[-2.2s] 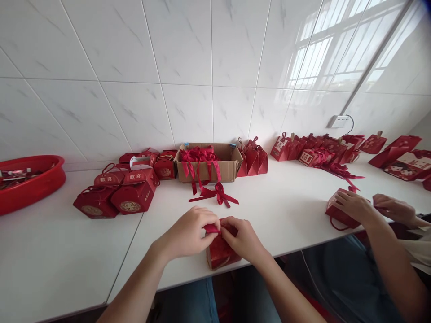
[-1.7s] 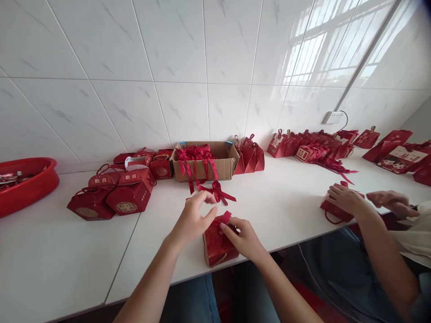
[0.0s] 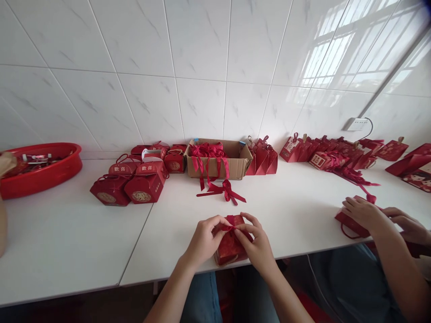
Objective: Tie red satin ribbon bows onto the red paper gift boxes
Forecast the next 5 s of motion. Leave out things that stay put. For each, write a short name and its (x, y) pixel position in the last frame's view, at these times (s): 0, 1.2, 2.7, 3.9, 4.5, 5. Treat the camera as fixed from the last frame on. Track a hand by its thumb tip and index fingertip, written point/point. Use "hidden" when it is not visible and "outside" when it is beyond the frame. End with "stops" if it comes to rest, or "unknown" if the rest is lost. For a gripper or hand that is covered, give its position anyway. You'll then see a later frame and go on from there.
red gift box with tan rope handle: (231, 243) (233, 250) (236, 245) (238, 244) stops
red satin ribbon: (232, 225) (241, 241) (233, 233) (241, 233) (239, 238) (240, 236)
left hand: (227, 228)/(231, 229) (229, 232)/(233, 234) (230, 234)/(230, 232) (240, 226)/(232, 232) (239, 230)/(225, 233) (240, 228)/(223, 234)
right hand: (237, 230)/(232, 231) (248, 238)/(243, 229) (248, 235)/(231, 240) (246, 222)/(252, 222) (248, 217)/(258, 219) (249, 216)/(259, 218)

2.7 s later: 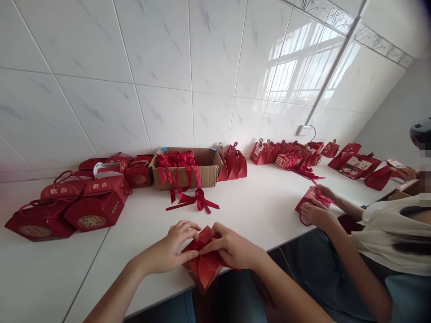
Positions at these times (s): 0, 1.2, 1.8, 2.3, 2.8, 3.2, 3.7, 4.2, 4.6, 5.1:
red gift box with tan rope handle: (205, 260) (207, 259) (209, 260) (210, 260) (210, 260) (208, 260) (208, 261) (210, 260) (212, 264) (245, 213)
red satin ribbon: (201, 248) (210, 246) (209, 252) (210, 250) (209, 248) (207, 244) (207, 246) (209, 248) (209, 253) (248, 205)
left hand: (198, 250)/(199, 247) (209, 238)/(201, 247) (208, 243)/(192, 250) (209, 241)/(191, 251) (208, 242)/(198, 251) (203, 233)/(203, 245) (206, 241)/(193, 252) (206, 245)/(196, 254) (207, 250)/(192, 259) (187, 241)/(182, 230)
right hand: (218, 247)/(199, 256) (215, 233)/(221, 232) (216, 228)/(227, 227) (218, 226)/(229, 226) (218, 224)/(225, 225) (213, 225)/(220, 235) (214, 224)/(218, 233) (215, 223)/(219, 232) (231, 285)/(208, 236) (244, 225)/(259, 207)

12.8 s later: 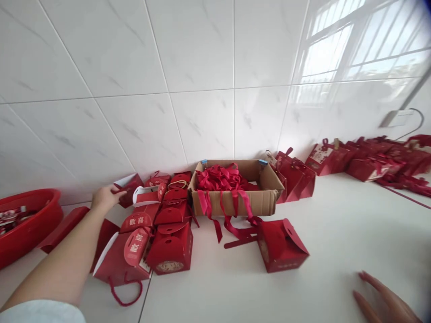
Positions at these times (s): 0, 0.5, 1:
red gift box with gold emblem: hidden (113, 282) (168, 290)

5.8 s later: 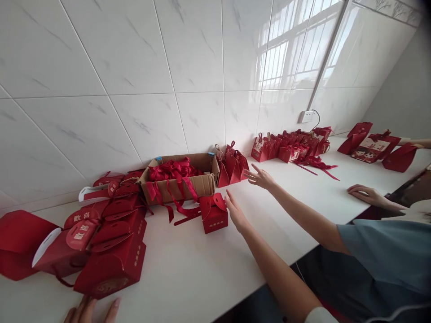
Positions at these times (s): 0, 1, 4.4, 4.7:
red satin ribbon: (189, 210) (224, 198) (265, 288) (266, 291)
right hand: (227, 197)/(224, 190) (242, 193)/(239, 196) unknown

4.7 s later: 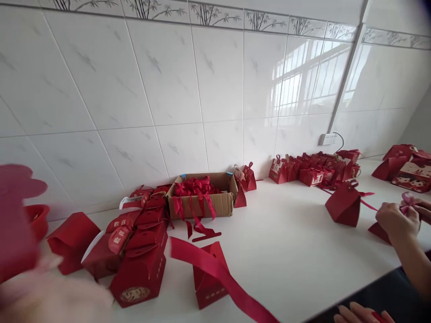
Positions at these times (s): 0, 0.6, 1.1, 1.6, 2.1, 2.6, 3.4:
red gift box with gold emblem: (211, 276) (216, 279) (218, 317) (221, 318) (221, 317) (220, 317) (215, 313)
red satin ribbon: outside outside outside outside outside outside (234, 283)

